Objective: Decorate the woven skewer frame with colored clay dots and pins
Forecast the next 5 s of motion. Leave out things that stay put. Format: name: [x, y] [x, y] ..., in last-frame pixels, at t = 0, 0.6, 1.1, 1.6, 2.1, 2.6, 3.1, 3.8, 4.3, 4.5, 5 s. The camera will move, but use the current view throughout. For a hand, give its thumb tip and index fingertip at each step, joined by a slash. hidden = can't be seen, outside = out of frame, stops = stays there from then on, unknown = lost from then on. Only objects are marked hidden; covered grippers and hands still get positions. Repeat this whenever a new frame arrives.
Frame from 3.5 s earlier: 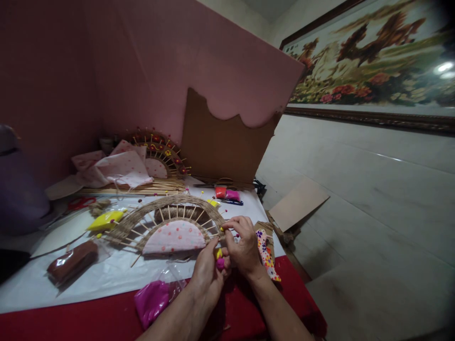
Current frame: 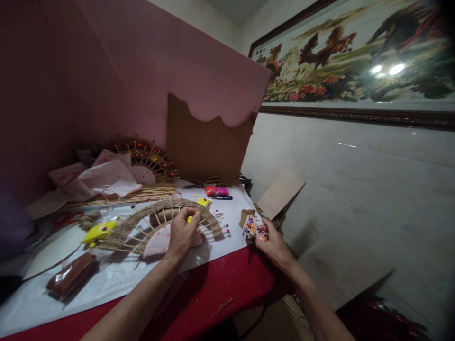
floral hot glue gun: [255, 229] [266, 218] [239, 226] [231, 226] [229, 226] [230, 226] [229, 226] [243, 216] [252, 231] [249, 235] [247, 222]
right hand: [256, 234]/[257, 219] [257, 222]/[255, 233] [237, 232]/[238, 241] [228, 233]/[234, 245] [226, 233]/[233, 244] [226, 233]/[233, 243] [225, 233]/[233, 244] [240, 223]/[238, 230] [254, 237]/[254, 228] [254, 251]/[250, 231] [250, 232]/[248, 218]

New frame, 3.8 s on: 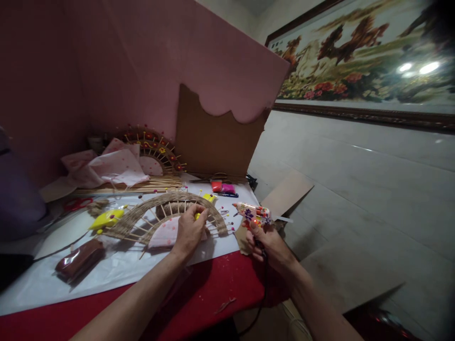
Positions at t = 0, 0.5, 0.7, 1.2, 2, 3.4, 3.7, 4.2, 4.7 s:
floral hot glue gun: [254, 215] [260, 231] [257, 234] [254, 221] [269, 220] stops
left hand: [208, 210]/[207, 215] [208, 210]/[207, 215] [209, 210]/[207, 215] [209, 209]/[207, 215] [210, 207]/[208, 215] [220, 220]/[222, 221] [219, 218]/[224, 218] [217, 219]/[219, 221] [219, 218]/[220, 221]
right hand: [249, 221]/[245, 228] [261, 236]/[260, 227] [259, 250]/[256, 230] [255, 231]/[254, 217] [238, 219]/[242, 218] [231, 218]/[229, 217] stops

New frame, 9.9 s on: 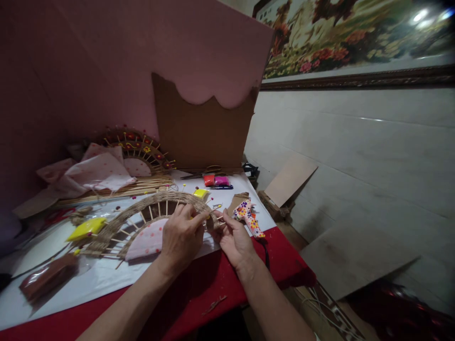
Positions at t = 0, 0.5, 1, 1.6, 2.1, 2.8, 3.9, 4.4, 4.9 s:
woven fan-shaped skewer frame: [151, 224] [150, 228] [147, 231] [150, 232] [151, 235] [150, 237] [161, 234] [162, 233] [158, 232]
small yellow clay ball: [207, 218] [207, 219] [204, 222] [203, 228] [206, 251] [205, 242] [207, 232] stops
small yellow clay packet: [201, 194] [201, 194] [201, 194] [201, 194] [198, 195] [201, 179] [197, 181] stops
spool of jute twine: hidden hidden hidden [167, 214] [172, 202] [179, 187] [159, 194] stops
left hand: [201, 218]/[209, 216] [188, 210]/[192, 203] [179, 205]/[183, 206] [158, 218]/[153, 225] [158, 216]/[154, 227] [154, 222]/[153, 228] [145, 238]/[152, 231] [128, 256]/[141, 255] [125, 261]/[147, 250]
right hand: [222, 211]/[217, 212] [220, 213]/[217, 213] [211, 217]/[215, 211] [218, 201]/[227, 210] [202, 211]/[192, 199] [197, 184]/[196, 177] [211, 246]/[205, 242] [197, 250]/[188, 243] [163, 266]/[154, 251]

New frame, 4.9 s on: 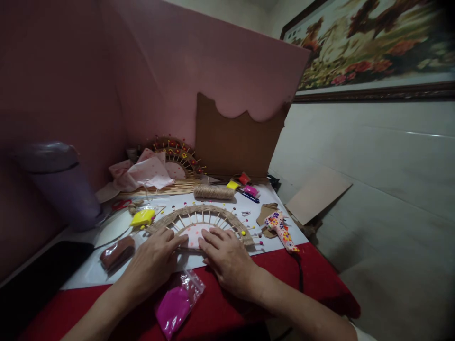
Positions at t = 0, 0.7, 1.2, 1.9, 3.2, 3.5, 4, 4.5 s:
woven fan-shaped skewer frame: [199, 227] [200, 226] [198, 229] [199, 229] [211, 234] [216, 233] [218, 242] [198, 223]
small yellow clay ball: [243, 232] hidden hidden hidden [230, 267] [234, 267] [231, 291] [168, 237]
left hand: [172, 248]/[188, 242] [174, 246]/[184, 243] [158, 235]/[159, 234] [143, 216]/[148, 215] [185, 219]/[178, 222] [196, 220]/[193, 218] [197, 217]/[192, 217] [206, 192]/[209, 190]
right hand: [205, 259]/[197, 243] [216, 252]/[210, 236] [224, 254]/[214, 249] [220, 257]/[220, 256] [216, 202]/[219, 202] [220, 207]/[226, 206] [224, 213]/[234, 224] [237, 221]/[248, 234]

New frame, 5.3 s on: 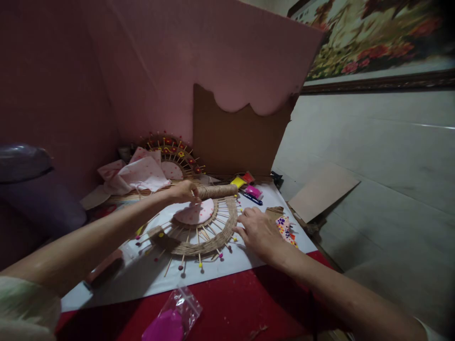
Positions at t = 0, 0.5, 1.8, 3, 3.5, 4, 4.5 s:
woven fan-shaped skewer frame: [198, 225] [190, 230] [211, 186] [224, 178] [224, 176] [230, 172] [229, 171]
small yellow clay ball: [161, 234] hidden [217, 200] [240, 191] [239, 192] [243, 189] [241, 189]
small bunch of toothpicks: hidden hidden [203, 256] [213, 252] [216, 249] [207, 242] [167, 215]
left hand: [202, 202]/[198, 199] [187, 215]/[185, 218] [191, 257]/[201, 255] [206, 256]/[206, 261] [211, 250]/[211, 250] [198, 239]/[200, 240] [204, 258]/[207, 262]
right hand: [235, 227]/[239, 228] [216, 218]/[200, 211] [229, 200]/[209, 182] [231, 207]/[223, 176] [230, 208]/[224, 175] [230, 202]/[229, 170] [230, 202]/[228, 171]

